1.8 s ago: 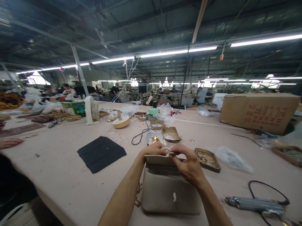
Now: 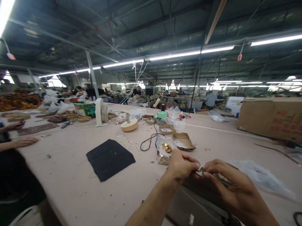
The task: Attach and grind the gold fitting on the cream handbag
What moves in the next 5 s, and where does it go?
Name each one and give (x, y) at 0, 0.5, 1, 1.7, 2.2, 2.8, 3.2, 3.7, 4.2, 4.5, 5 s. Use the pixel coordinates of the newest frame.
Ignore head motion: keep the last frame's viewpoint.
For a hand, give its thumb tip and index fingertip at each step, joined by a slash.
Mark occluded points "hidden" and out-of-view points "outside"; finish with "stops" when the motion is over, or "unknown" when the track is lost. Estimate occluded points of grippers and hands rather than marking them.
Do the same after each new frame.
cream handbag: (198, 207) (202, 208) (214, 217) (211, 200) (208, 199) (207, 199) (204, 206) (202, 208) (205, 203) (208, 205) (207, 197)
gold clasp fitting: hidden hidden hidden hidden hidden hidden outside (231, 214) (211, 179) (202, 162) (214, 157)
left hand: (202, 169)/(200, 167) (209, 170)/(204, 168) (204, 170)/(203, 168) (211, 171)/(203, 165) (204, 171)/(200, 166) (203, 169)/(203, 166) (199, 170)/(201, 168) (202, 172)/(202, 167) (200, 171)/(196, 165) (200, 172)/(198, 170) (204, 174)/(206, 174)
right hand: (206, 174)/(206, 175) (209, 179)/(209, 184) (258, 214)/(247, 195) outside outside outside outside (230, 212)/(226, 204) unknown

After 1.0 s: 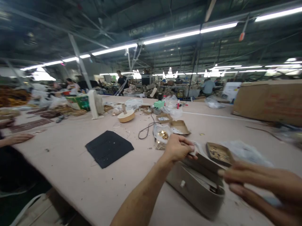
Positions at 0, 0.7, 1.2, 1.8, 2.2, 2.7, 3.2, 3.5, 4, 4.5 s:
cream handbag: (197, 184) (196, 171) (194, 171) (193, 171) (190, 176) (188, 178) (191, 174) (194, 176) (194, 170) (194, 175)
gold clasp fitting: hidden hidden hidden hidden (290, 212) (212, 180) (198, 155) (190, 142) (201, 136) (203, 140)
left hand: (191, 148)/(191, 146) (198, 148)/(192, 144) (192, 148)/(189, 145) (191, 147)/(191, 144) (187, 148)/(189, 147) (190, 150)/(190, 146) (188, 149)/(186, 145) (189, 150)/(187, 149) (192, 152)/(194, 151) (194, 151)/(192, 150)
right hand: (233, 177)/(226, 164) (260, 187)/(257, 187) outside outside (294, 213)/outside (212, 179)/(209, 173) unknown

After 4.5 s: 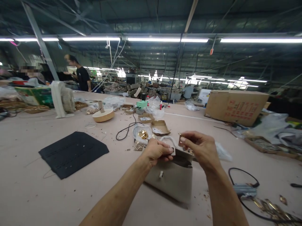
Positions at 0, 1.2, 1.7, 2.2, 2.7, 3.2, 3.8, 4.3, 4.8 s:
cream handbag: (172, 177) (169, 179) (170, 182) (169, 180) (168, 179) (168, 181) (169, 184) stops
gold clasp fitting: (181, 140) (172, 153) (171, 150) (170, 144) (173, 142) (169, 145) (169, 144) (174, 144) (172, 144)
left hand: (173, 151)/(171, 150) (174, 149)/(171, 151) (169, 147)/(168, 148) unknown
right hand: (180, 138)/(181, 137) (170, 147)/(170, 147) (174, 153)/(171, 147) (176, 144)/(171, 146) (174, 141)/(175, 147) (171, 142)/(170, 146) (171, 140)/(173, 147) (175, 136)/(176, 144) (173, 137)/(174, 145)

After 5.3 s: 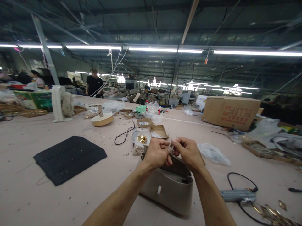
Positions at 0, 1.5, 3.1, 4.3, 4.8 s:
cream handbag: (168, 187) (169, 186) (172, 185) hidden (160, 184)

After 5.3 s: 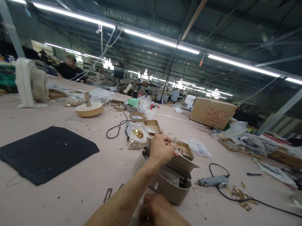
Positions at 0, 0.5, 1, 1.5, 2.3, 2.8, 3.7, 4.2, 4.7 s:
cream handbag: (168, 176) (169, 177) (173, 176) (173, 174) (172, 176) (172, 176) (175, 177) (180, 176) (178, 177)
slotted gold backing plate: hidden (183, 151) (183, 140) (181, 141) (176, 140) (175, 141) (177, 142) (181, 145) (178, 144)
left hand: (173, 147)/(176, 146) (174, 145)/(176, 144) (174, 142)/(177, 142) (174, 142)/(179, 141) (174, 143)/(180, 141) (173, 144)/(181, 144) (179, 144)/(182, 146) (184, 150)/(184, 150) (182, 147)/(182, 147)
right hand: outside (186, 161)/(187, 163) (185, 136)/(181, 135) (183, 137)/(179, 135) (177, 135)/(175, 136) (179, 137)/(176, 136) (181, 139)/(177, 137) (184, 145)/(179, 143) (180, 143)/(175, 139)

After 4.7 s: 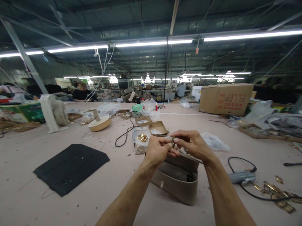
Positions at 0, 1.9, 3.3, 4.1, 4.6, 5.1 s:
grey corded rotary tool: (240, 177) (225, 170) (247, 178) (245, 180) stops
right hand: (174, 141)/(171, 138) (222, 165)/(228, 171) (248, 172)/(251, 172) (245, 173)/(252, 176) stops

